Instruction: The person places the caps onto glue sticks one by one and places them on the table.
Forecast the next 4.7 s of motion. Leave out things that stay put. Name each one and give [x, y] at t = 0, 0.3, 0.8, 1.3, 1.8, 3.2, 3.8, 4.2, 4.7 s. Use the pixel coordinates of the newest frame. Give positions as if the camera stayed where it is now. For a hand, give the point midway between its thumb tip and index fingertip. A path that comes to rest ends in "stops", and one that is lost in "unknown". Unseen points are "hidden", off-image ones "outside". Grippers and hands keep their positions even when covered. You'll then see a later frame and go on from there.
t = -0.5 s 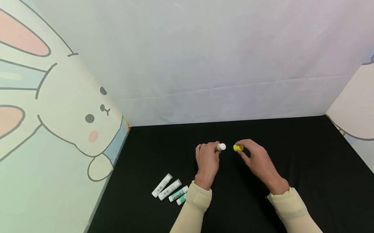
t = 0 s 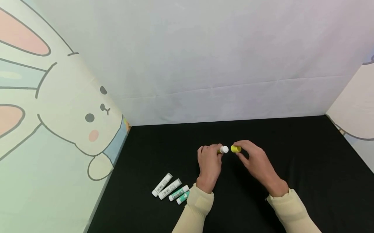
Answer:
yellow glue stick: [222, 150] [223, 152] [222, 155] [222, 158] [222, 160] [222, 167] [219, 168] [218, 169] [217, 172]
yellow glue stick cap: [236, 149] [234, 151] [233, 154] [231, 158] [232, 161] [231, 168] [228, 172] [226, 172] [226, 175]
left hand: [225, 152] [225, 153] [226, 155] [227, 158] [228, 161] [229, 168] [226, 170] [225, 171] [225, 176]
right hand: [237, 151] [236, 154] [234, 157] [232, 161] [232, 165] [232, 172] [229, 174] [229, 176] [228, 179]

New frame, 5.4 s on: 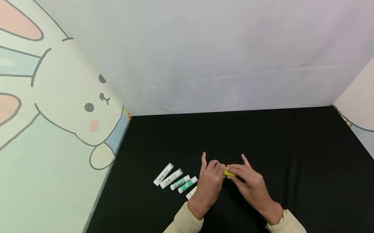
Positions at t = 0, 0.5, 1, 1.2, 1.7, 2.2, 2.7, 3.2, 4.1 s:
yellow glue stick: [220, 171] [219, 167] [220, 173] [220, 175] [221, 180] [219, 188] [215, 193] [213, 194] hidden
yellow glue stick cap: [230, 173] [232, 169] [232, 173] [231, 175] [231, 177] [227, 183] [222, 187] [219, 189] hidden
left hand: [227, 174] [229, 170] [228, 174] [228, 176] [227, 182] [224, 191] [219, 198] [214, 200] unknown
right hand: [230, 176] [231, 172] [230, 177] [231, 179] [231, 182] [230, 187] [233, 184] [239, 180] unknown

